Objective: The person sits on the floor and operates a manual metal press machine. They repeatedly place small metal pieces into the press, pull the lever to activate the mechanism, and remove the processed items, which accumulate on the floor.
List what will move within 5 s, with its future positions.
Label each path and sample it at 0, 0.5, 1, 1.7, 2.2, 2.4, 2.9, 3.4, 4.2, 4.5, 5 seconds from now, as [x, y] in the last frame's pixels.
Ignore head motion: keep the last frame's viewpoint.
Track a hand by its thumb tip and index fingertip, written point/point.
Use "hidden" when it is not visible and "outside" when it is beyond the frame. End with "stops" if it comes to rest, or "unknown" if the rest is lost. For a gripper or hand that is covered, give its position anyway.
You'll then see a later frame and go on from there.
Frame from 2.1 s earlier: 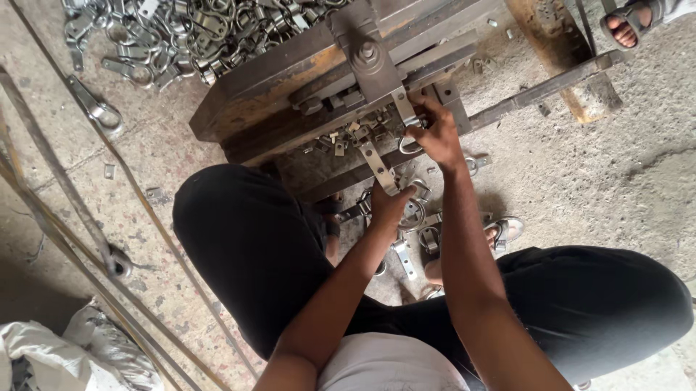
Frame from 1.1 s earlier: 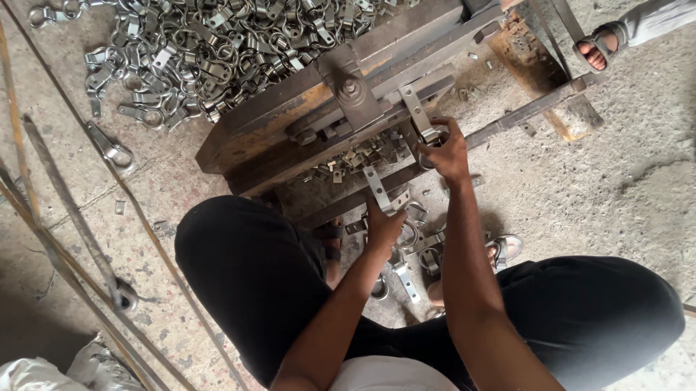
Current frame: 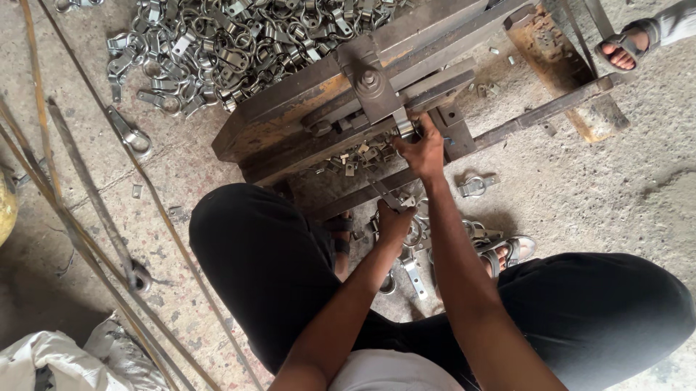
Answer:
metal strap with ring: [403, 124] [445, 162] hidden hidden hidden hidden hidden hidden hidden hidden hidden
metal strap with ring: [388, 198] [392, 191] [413, 168] [432, 123] [411, 134] [412, 134] [418, 134] [453, 109] [409, 124] [409, 125] [491, 168]
left hand: [415, 210]/[398, 201] [418, 203]/[407, 194] [424, 190]/[413, 177] [407, 190]/[402, 190] [409, 194]/[407, 192] [411, 197]/[408, 195] [410, 200]/[407, 199] [403, 197]/[402, 196] [405, 201]/[405, 198] [404, 199]/[402, 196] [401, 195]/[400, 193]
right hand: [395, 136]/[405, 114] [446, 139]/[457, 134] [471, 121]/[456, 124] [419, 148]/[440, 109] [405, 151]/[412, 118] [405, 152]/[416, 115] [411, 155]/[420, 114] [437, 124]/[458, 108] [401, 138]/[414, 115] [398, 136]/[412, 109] [525, 156]/[506, 156]

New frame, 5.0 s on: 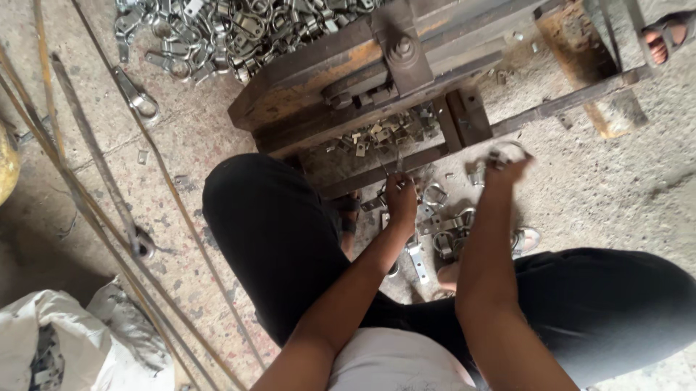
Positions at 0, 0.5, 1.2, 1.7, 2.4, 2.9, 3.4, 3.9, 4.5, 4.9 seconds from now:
metal strap with ring: hidden [420, 177] [503, 132] [441, 108] [432, 114] [435, 112] [456, 101] [453, 92] [429, 103] [425, 102]
bunch of metal straps with rings: [397, 179] [412, 183] [422, 166] [407, 183] [409, 184] [411, 188] [414, 170] [418, 164] [417, 167] [415, 171]
left hand: [412, 178]/[411, 176] [430, 185]/[420, 170] [424, 174]/[419, 173] [420, 181]/[420, 179] [424, 181]/[424, 178] [425, 188]/[425, 184] [421, 171]/[422, 165] [389, 155]/[416, 135] [396, 158]/[419, 140] [397, 162]/[417, 147]
right hand: [541, 146]/[521, 145] [546, 105]/[542, 89] [491, 146]/[497, 115] [435, 135]/[447, 95] [428, 135]/[439, 100] [424, 137]/[443, 109] [446, 129]/[466, 104] [441, 106]/[461, 83] [419, 119]/[436, 87] [420, 119]/[437, 86]

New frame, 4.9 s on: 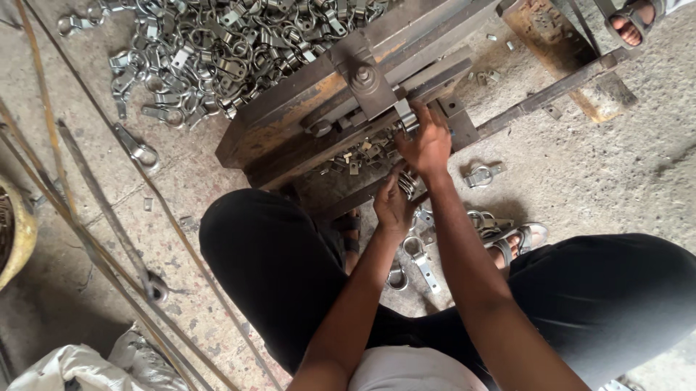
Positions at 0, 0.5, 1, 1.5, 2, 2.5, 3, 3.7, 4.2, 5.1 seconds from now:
metal strap with ring: [406, 115] [407, 113] [415, 121] [581, 21] hidden hidden hidden hidden hidden hidden
metal strap with ring: hidden hidden hidden hidden [432, 176] [444, 110] [414, 128] [418, 125] [423, 118] [408, 119]
bunch of metal straps with rings: [406, 184] [403, 184] [403, 185] [410, 181] [416, 182] [415, 195] [417, 199] [426, 203] stops
left hand: [386, 177]/[405, 160] [388, 177]/[405, 161] [386, 175]/[404, 159] [393, 177]/[411, 159] [440, 187]/[448, 172] [408, 177]/[424, 173] [414, 184]/[426, 184] [416, 188]/[428, 189] stops
right hand: [403, 133]/[414, 99] [400, 135]/[417, 100] [406, 137]/[421, 107] [558, 95]/[566, 73] [434, 159]/[424, 160] [437, 132]/[436, 119] [419, 141]/[419, 108] [409, 146]/[417, 109] [423, 143]/[438, 118] [402, 135]/[413, 109]

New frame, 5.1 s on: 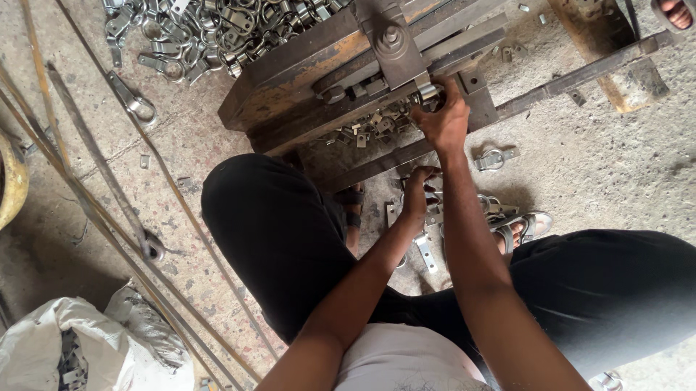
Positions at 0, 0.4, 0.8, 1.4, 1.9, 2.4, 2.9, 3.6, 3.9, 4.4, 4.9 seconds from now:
metal strap with ring: [426, 91] [425, 89] [428, 87] [629, 32] hidden hidden hidden hidden hidden hidden hidden
metal strap with ring: hidden hidden hidden hidden [445, 156] [450, 84] [424, 102] [427, 99] [453, 89] [451, 91] [467, 97]
left hand: [427, 171]/[439, 172] [426, 171]/[437, 174] [420, 167]/[433, 172] [416, 158]/[409, 150] [451, 172]/[446, 141] [438, 168]/[429, 154] [440, 176]/[442, 169] [441, 173]/[443, 168] [442, 174]/[442, 170] stops
right hand: [418, 108]/[433, 80] [415, 106]/[433, 78] [415, 102]/[441, 63] [598, 91]/[638, 58] [451, 133]/[439, 131] [437, 102]/[457, 77] [409, 123]/[429, 89] [416, 121]/[432, 90] [431, 110]/[454, 96] [430, 105]/[445, 90] [421, 100]/[463, 86]

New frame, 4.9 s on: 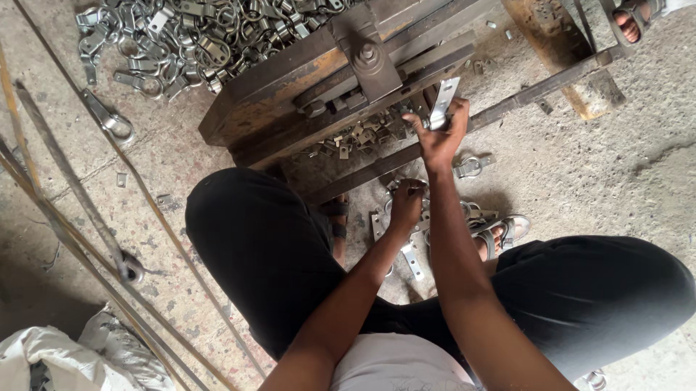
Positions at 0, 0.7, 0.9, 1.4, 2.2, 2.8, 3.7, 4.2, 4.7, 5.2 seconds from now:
metal strap with ring: [442, 109] [451, 120] [453, 121] [431, 94] [404, 105] [404, 102] [528, 134] hidden hidden hidden
metal strap with ring: hidden hidden hidden hidden hidden hidden hidden [425, 133] [429, 86] [403, 101]
left hand: [424, 187]/[424, 182] [426, 187]/[425, 186] [424, 187]/[423, 185] [426, 186]/[426, 184] [430, 192]/[433, 189] [427, 190]/[421, 183] [428, 182]/[414, 166] [438, 190]/[436, 153] [424, 184]/[423, 167] [433, 196]/[428, 175]
right hand: [398, 112]/[437, 98] [414, 113]/[458, 107] [408, 114]/[454, 110] [410, 112]/[436, 90] [391, 115]/[410, 87] [393, 114]/[409, 83] [560, 126]/[562, 127] [419, 136]/[417, 116] [415, 99]/[437, 78] [398, 110]/[409, 87]

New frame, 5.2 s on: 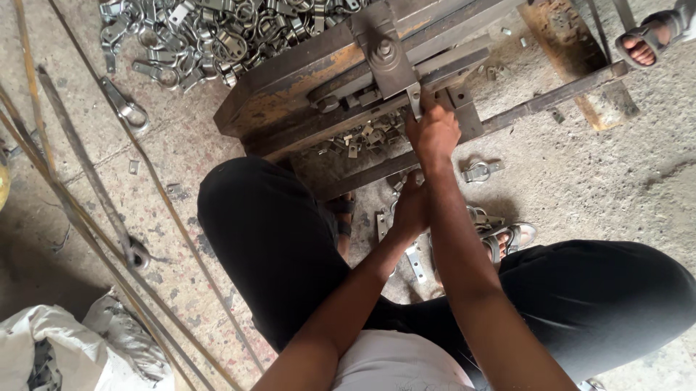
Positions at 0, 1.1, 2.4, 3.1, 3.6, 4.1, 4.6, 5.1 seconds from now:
metal strap with ring: [415, 103] [422, 106] [410, 99] [413, 96] [417, 99] [479, 151] hidden hidden
metal strap with ring: [383, 231] [382, 236] [376, 216] [393, 179] [392, 161] [393, 157] [412, 137] [445, 103]
left hand: [440, 199]/[436, 178] [383, 236]/[378, 230] [404, 219]/[391, 210] [412, 178]/[398, 163] [416, 172]/[407, 165] [409, 177]/[398, 158] [422, 169]/[408, 141] [425, 178]/[420, 160]
right hand: [410, 112]/[422, 89] [414, 125]/[443, 93] [398, 114]/[418, 83] [401, 116]/[422, 81] [405, 114]/[428, 82] [498, 130]/[491, 132] [426, 155]/[422, 112] [436, 133]/[454, 98]

